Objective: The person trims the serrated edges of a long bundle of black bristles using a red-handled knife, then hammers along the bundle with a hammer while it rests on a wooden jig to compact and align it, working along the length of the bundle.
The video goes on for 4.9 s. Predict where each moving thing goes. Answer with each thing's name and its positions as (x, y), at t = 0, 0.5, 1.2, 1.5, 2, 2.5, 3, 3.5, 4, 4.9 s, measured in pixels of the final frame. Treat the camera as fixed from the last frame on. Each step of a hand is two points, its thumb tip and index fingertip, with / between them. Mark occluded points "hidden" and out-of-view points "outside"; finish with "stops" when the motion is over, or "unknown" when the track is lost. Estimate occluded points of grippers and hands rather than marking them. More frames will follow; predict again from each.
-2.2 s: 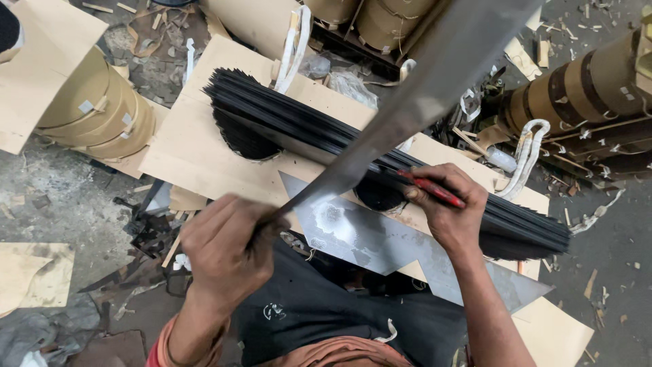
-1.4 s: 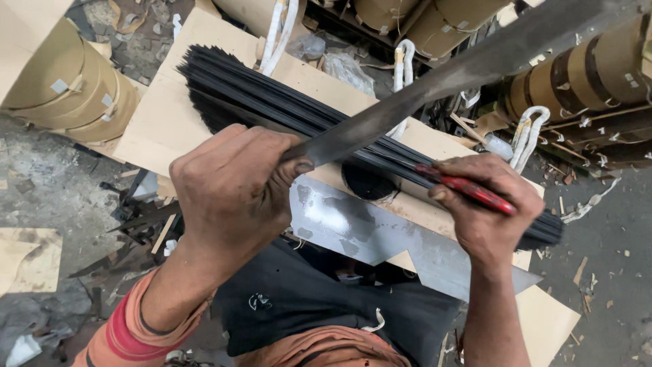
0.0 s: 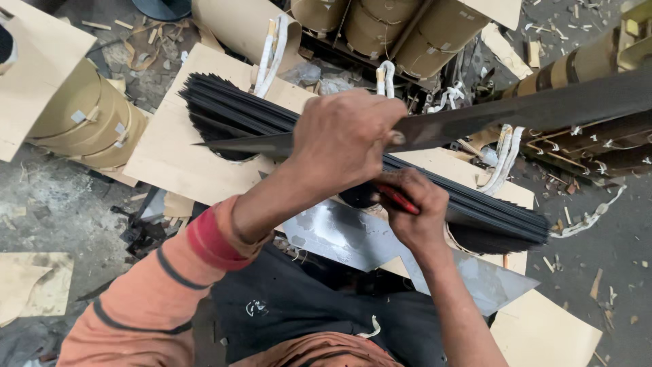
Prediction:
red-handled knife: (395, 197) (388, 201) (400, 182) (465, 198) (461, 251) (480, 261) (441, 186) (438, 185) (426, 191) (448, 301)
notched steel sheet: (489, 116) (469, 173) (449, 177) (464, 182) (474, 199) hidden hidden hidden hidden hidden
left hand: (395, 131)/(384, 127) (428, 167)/(431, 153) (333, 150)/(332, 137) (412, 181)/(413, 168) (423, 184)/(421, 181) (408, 202)/(415, 193) (340, 187)/(369, 173) (289, 189)/(319, 179) (316, 196)/(341, 153) (376, 280)/(404, 252)
right hand: (376, 196)/(377, 177) (373, 194)/(378, 187) (385, 187)/(396, 171) (446, 207)/(456, 191) (443, 248)/(458, 234) (459, 258)/(475, 244) (446, 185)/(449, 176) (427, 196)/(431, 187) (415, 198)/(424, 188) (447, 278)/(458, 260)

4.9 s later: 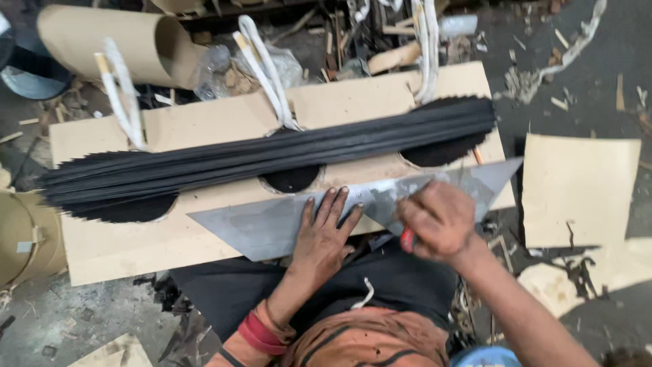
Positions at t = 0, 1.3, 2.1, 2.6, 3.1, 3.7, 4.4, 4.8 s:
red-handled knife: (407, 238) (404, 228) (241, 133) (235, 133) (244, 154) (288, 176) (263, 157) (324, 123)
notched steel sheet: (365, 202) (348, 241) outside outside (32, 192) (287, 63) (274, 118) (294, 119)
left hand: (345, 243)/(354, 206) (283, 265)/(283, 247) (92, 347)/(90, 349) (125, 320)/(117, 319) (119, 295)/(107, 291) (236, 90)/(231, 75) (171, 140)/(167, 128) (235, 138)/(230, 132)
right hand: (401, 213)/(397, 193) (433, 226)/(414, 204) (232, 154)/(231, 123) (224, 158)/(217, 128) (233, 175)/(220, 154) (267, 181)/(259, 165) (250, 166)/(246, 150) (311, 137)/(308, 122)

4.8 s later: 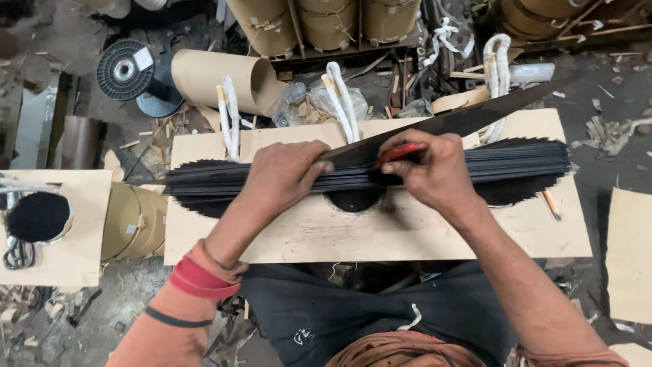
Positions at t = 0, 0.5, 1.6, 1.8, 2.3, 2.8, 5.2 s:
red-handled knife: (399, 154) (440, 196) (445, 194) (417, 130) (399, 142) hidden hidden
notched steel sheet: (372, 149) (424, 148) hidden hidden hidden hidden hidden
left hand: (320, 162)/(317, 156) (357, 156)/(366, 150) (338, 195)/(342, 188) (347, 189)/(346, 184) (290, 151)/(290, 142) (303, 160)/(295, 163) unknown
right hand: (386, 166)/(384, 152) (429, 190)/(428, 177) (436, 184)/(448, 158) (417, 134)/(419, 123) (411, 150)/(412, 139) (428, 151)/(426, 142) unknown

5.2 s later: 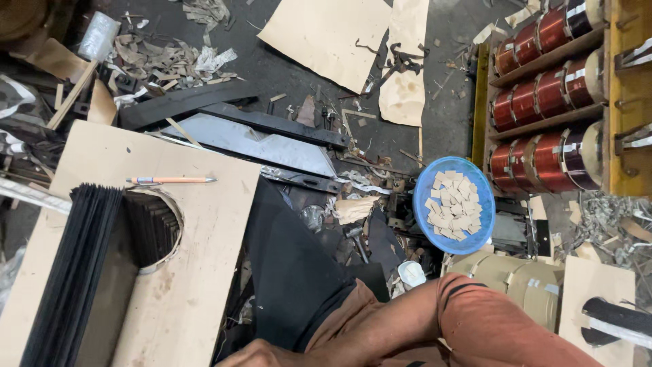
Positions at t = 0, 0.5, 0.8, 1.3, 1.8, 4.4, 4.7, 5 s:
hammer: hidden hidden hidden hidden hidden (398, 298) (461, 308) (260, 339)

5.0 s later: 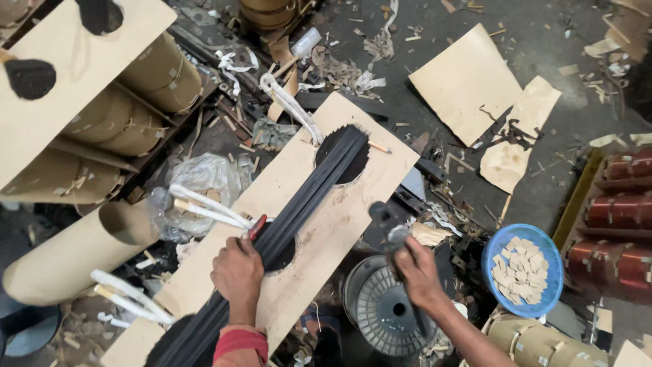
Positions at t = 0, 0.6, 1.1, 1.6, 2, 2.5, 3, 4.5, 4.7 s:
red-handled knife: (255, 230) (258, 234) (257, 234) (256, 236) (256, 234) (258, 231) (259, 228) (192, 290) (191, 289)
hammer: (401, 255) (357, 206) (357, 180) (350, 196) (355, 211) (351, 186) (325, 233) (271, 284) (260, 282)
left hand: (243, 241)/(235, 247) (249, 242)/(244, 251) (245, 243)/(242, 252) (245, 245)/(241, 254) (246, 242)/(243, 254) (250, 239)/(246, 252) (252, 234)/(248, 244) (182, 288)/(182, 301) (181, 287)/(183, 301)
right hand: (401, 251)/(393, 253) (352, 193)/(356, 209) (354, 177)/(361, 194) (350, 200)/(360, 210) (344, 200)/(351, 208) (345, 183)/(355, 197) (327, 239)/(338, 246) (259, 284)/(268, 290) (256, 288)/(271, 296)

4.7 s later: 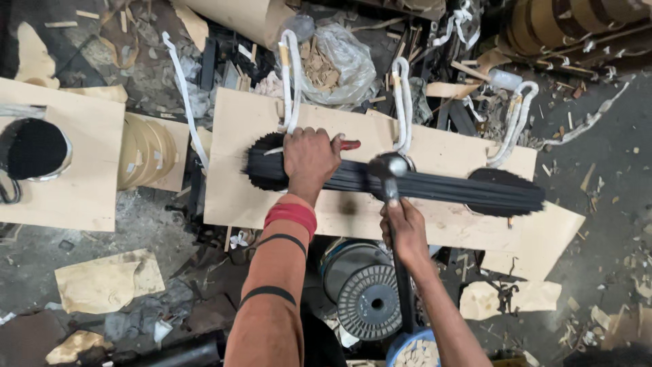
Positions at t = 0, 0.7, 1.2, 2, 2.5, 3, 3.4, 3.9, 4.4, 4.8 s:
red-handled knife: (340, 145) (339, 146) (338, 146) (340, 148) (339, 148) (340, 148) (341, 147) (315, 143) stops
hammer: (393, 204) (369, 219) (366, 212) (366, 219) (375, 213) (377, 212) (367, 211) (381, 218) (390, 217) (393, 215)
left hand: (341, 137)/(320, 142) (338, 137)/(319, 144) (337, 137)/(320, 145) (339, 136)/(321, 144) (338, 136)/(320, 145) (339, 137)/(321, 145) (339, 136)/(322, 144) (310, 138)/(297, 137) stops
right hand: (391, 205)/(382, 217) (370, 217)/(364, 229) (370, 209)/(364, 222) (369, 217)/(363, 231) (373, 200)/(366, 212) (376, 214)/(366, 220) (369, 203)/(362, 219) (387, 234)/(373, 241) (380, 228)/(368, 227) (381, 229)/(367, 229)

